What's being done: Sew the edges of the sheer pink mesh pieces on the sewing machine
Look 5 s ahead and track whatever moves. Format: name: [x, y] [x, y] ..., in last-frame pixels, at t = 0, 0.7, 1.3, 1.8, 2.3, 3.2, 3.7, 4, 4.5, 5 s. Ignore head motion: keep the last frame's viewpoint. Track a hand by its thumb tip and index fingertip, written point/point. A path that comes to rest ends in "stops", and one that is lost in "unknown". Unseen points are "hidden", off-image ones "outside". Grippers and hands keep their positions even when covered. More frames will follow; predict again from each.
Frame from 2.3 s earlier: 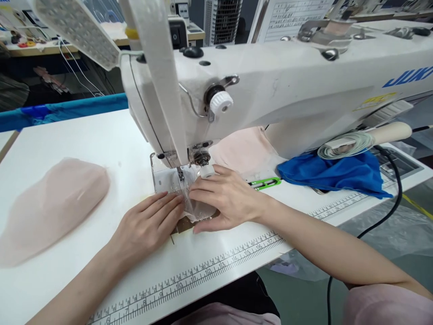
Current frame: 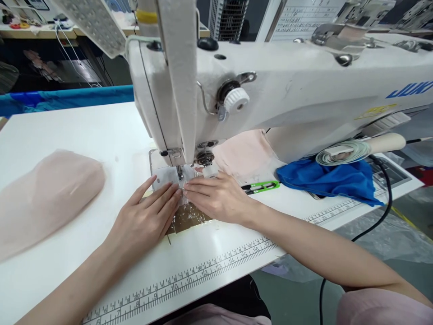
sheer pink mesh piece: [181, 183] [180, 178] [176, 174] [174, 170] [153, 215] [177, 218] [177, 223] [177, 226] [178, 225] [180, 222]
left hand: [174, 205]/[185, 194] [178, 206]/[184, 194] [176, 199]/[181, 184] [176, 194]/[174, 173] [192, 250]/[191, 242] [176, 209]/[171, 207] [179, 210]/[182, 214] [174, 209]/[176, 208] [171, 208]/[176, 203] [171, 209]/[180, 198]
right hand: [192, 193]/[186, 195] [199, 187]/[184, 188] [197, 181]/[184, 184] [201, 183]/[187, 182] [186, 215]/[170, 220] [184, 202]/[184, 203] [184, 204]/[183, 209] [185, 205]/[180, 204] [187, 208]/[179, 203] [189, 205]/[180, 200]

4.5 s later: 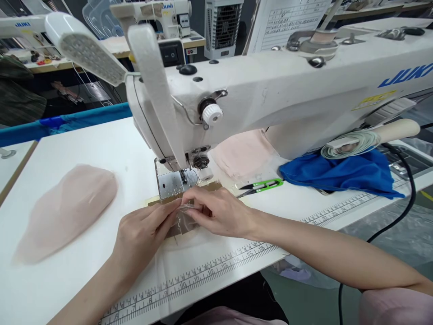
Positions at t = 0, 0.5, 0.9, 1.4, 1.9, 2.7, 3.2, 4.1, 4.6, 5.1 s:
sheer pink mesh piece: [181, 226] [183, 222] [183, 223] [183, 223] [183, 226] [194, 222] [196, 212] [198, 206] stops
left hand: [175, 210]/[179, 206] [174, 211]/[183, 200] [174, 212]/[183, 200] [174, 213]/[180, 204] [174, 211]/[174, 209] [182, 208]/[181, 202] [183, 209]/[193, 200] [188, 205]/[196, 190] [188, 205]/[192, 190] [187, 207]/[188, 190]
right hand: [189, 209]/[182, 205] [191, 206]/[183, 202] [192, 208]/[184, 203] [192, 210]/[186, 207] [189, 206]/[188, 207] [193, 193]/[193, 198] [196, 186]/[194, 189] [196, 187]/[193, 185] [196, 186]/[191, 182] [199, 187]/[196, 188]

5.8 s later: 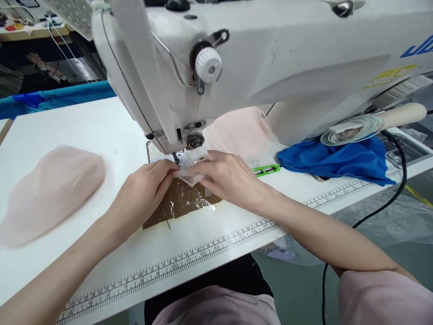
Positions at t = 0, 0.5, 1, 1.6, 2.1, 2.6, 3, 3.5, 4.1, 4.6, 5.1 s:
sheer pink mesh piece: [187, 173] [186, 171] [184, 172] [186, 182] [185, 179] [183, 172] [181, 174] [180, 172] [178, 172] [178, 170] [180, 169]
left hand: [172, 173]/[177, 174] [168, 171]/[178, 170] [179, 171]/[180, 186] [176, 197]/[187, 189] [174, 195]/[184, 187] [169, 184]/[184, 172] [169, 190]/[183, 179] [168, 185]/[179, 176] [168, 180]/[177, 171] [168, 179]/[176, 170] [173, 187]/[178, 173]
right hand: [195, 175]/[189, 172] [189, 165]/[184, 164] [186, 164]/[190, 168] [196, 183]/[196, 191] [197, 183]/[197, 191] [194, 173]/[190, 180] [193, 179]/[184, 179] [190, 178]/[184, 175] [187, 174]/[183, 171] [187, 174]/[182, 169] [180, 183]/[186, 162]

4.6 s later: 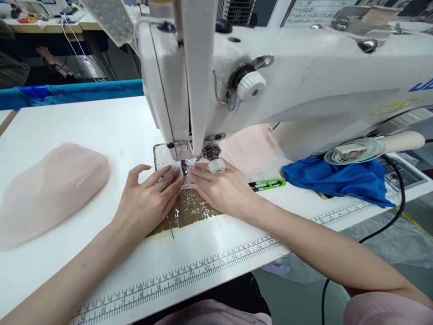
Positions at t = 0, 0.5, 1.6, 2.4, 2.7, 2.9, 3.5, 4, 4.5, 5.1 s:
sheer pink mesh piece: [187, 177] [189, 176] [185, 175] [184, 176] [182, 177] [182, 176] [180, 184] [184, 178] stops
left hand: [177, 186]/[185, 177] [181, 195]/[187, 180] [178, 193]/[185, 179] [191, 203]/[191, 181] [190, 203]/[191, 181] [187, 202]/[190, 181] [183, 193]/[186, 179] [189, 176]/[186, 178] [179, 199]/[191, 189] [180, 198]/[190, 185]
right hand: [196, 182]/[190, 176] [189, 191]/[195, 169] [207, 182]/[197, 187] [208, 179]/[195, 176] [207, 180]/[194, 176] [205, 180]/[194, 177] [194, 177]/[189, 180] [191, 172]/[191, 172] [199, 191]/[194, 194] [199, 188]/[194, 191]

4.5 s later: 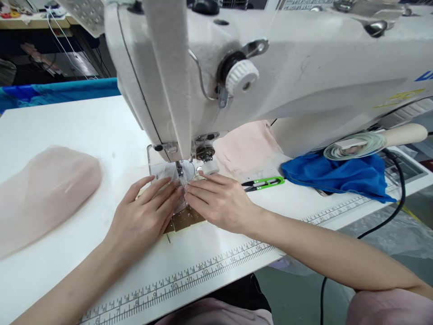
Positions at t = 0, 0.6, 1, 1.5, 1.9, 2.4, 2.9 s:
sheer pink mesh piece: [179, 185] [179, 183] [179, 182] [177, 180] [178, 178] [176, 175] [174, 172]
left hand: [173, 202]/[186, 191] [175, 201]/[185, 187] [175, 200]/[187, 187] [172, 203]/[186, 191] [171, 209]/[187, 197] [175, 205]/[184, 192] [176, 202]/[179, 186]
right hand: [194, 193]/[189, 196] [193, 190]/[190, 193] [194, 188]/[189, 191] [195, 183]/[187, 186] [198, 186]/[189, 190] [197, 183]/[186, 184] [197, 179]/[186, 179]

